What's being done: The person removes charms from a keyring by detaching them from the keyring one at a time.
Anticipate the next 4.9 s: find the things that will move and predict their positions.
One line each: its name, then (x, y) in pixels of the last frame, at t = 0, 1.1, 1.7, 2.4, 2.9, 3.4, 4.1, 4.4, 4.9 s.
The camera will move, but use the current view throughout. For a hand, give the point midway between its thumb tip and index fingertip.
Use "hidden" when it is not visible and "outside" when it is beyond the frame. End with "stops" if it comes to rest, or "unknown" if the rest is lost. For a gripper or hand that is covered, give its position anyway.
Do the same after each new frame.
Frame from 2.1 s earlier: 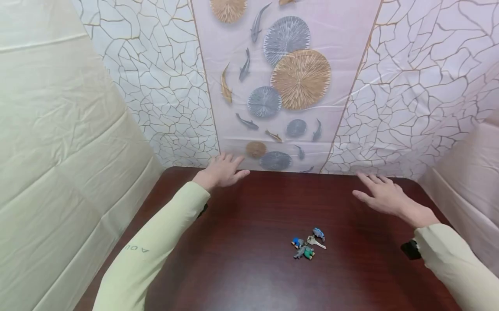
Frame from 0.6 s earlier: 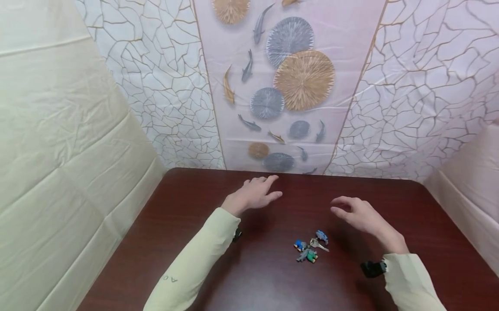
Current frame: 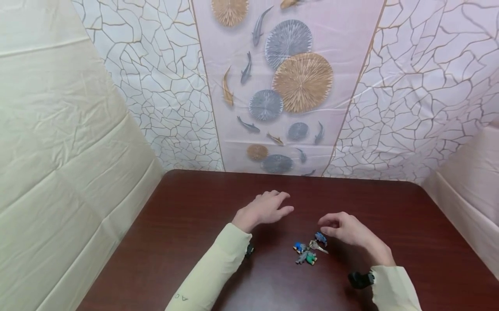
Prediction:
keyring with key and colorful charms: (308, 252) (308, 252) (309, 252) (307, 240) (304, 233) (298, 238) (297, 231) (296, 228) (298, 227)
blue-gray shark charm: (320, 238) (320, 238) (322, 237) (315, 236) (312, 227) (311, 228) (310, 228) (303, 225) hidden
left hand: (295, 202) (311, 242) (310, 244) (311, 231) (308, 223) (306, 225) (301, 221) stops
right hand: (324, 227) (320, 240) (322, 242) (318, 227) (313, 218) (311, 217) (307, 214) stops

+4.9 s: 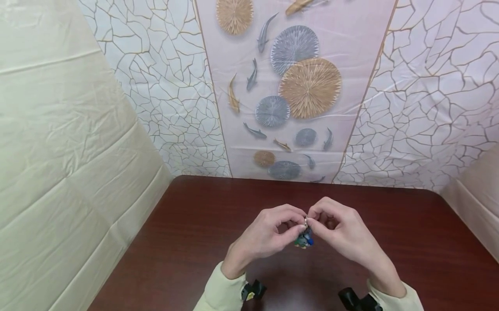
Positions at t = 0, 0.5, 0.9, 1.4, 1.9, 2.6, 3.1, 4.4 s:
keyring with key and colorful charms: (304, 238) (303, 235) (302, 233) (300, 226) (304, 224) (301, 223) (301, 224) (296, 235)
left hand: (309, 228) (306, 225) (304, 225) (301, 219) (304, 216) (305, 214) (305, 211) (300, 212)
right hand: (313, 221) (310, 219) (309, 219) (307, 214) (309, 212) (308, 212) (309, 210) (307, 220)

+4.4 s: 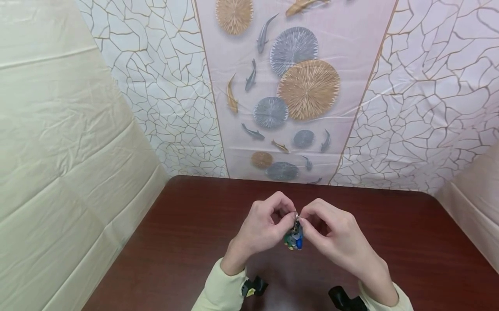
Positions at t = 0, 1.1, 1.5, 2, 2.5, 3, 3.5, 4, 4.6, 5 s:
keyring with key and colorful charms: (294, 237) (297, 235) (298, 235) (300, 239) (296, 237) (298, 236) (301, 243) (299, 243) (301, 247) (302, 247)
blue-gray shark charm: (296, 235) (299, 235) (301, 233) (304, 236) (301, 233) (302, 235) (305, 239) (303, 240) (305, 243) (305, 244)
left hand: (298, 213) (300, 215) (302, 217) (304, 219) (301, 216) (302, 216) (303, 221) stops

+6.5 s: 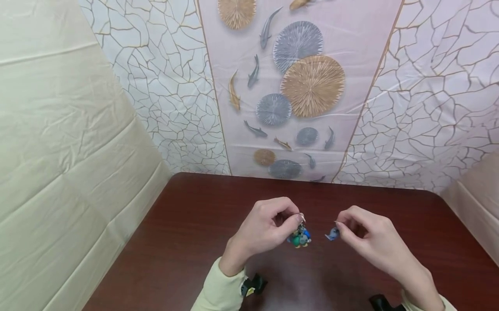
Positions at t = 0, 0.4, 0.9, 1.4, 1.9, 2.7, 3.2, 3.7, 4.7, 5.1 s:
blue-gray shark charm: (333, 234) (350, 234) (366, 246) (375, 250) stops
right hand: (343, 226) (361, 225) (378, 236) (384, 242) (380, 238) (385, 230) (371, 225) (356, 224) (325, 226) (314, 231)

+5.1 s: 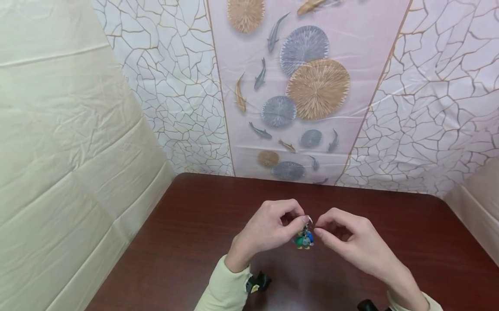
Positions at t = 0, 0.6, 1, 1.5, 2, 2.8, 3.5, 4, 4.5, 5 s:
keyring with key and colorful charms: (304, 237) (301, 236) (301, 236) (302, 235) (304, 235) (310, 238) (312, 242) (322, 244) stops
left hand: (310, 220) (308, 219) (308, 218) (307, 218) (309, 219) (309, 220) (316, 227) (324, 225) (326, 230) (323, 230)
right hand: (320, 231) (310, 232) (311, 230) (313, 228) (312, 227) (314, 232) (322, 235) (331, 231) stops

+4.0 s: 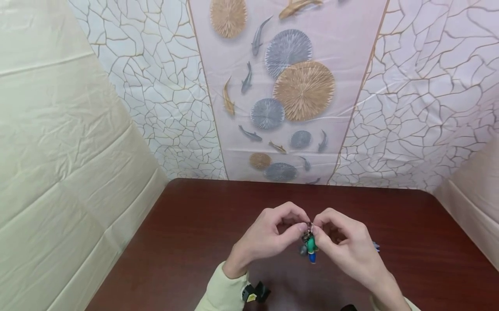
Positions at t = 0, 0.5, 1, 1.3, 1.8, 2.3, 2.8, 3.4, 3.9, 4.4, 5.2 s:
right hand: (318, 231) (319, 231) (316, 232) (312, 233) (313, 234) (315, 234) (311, 237) stops

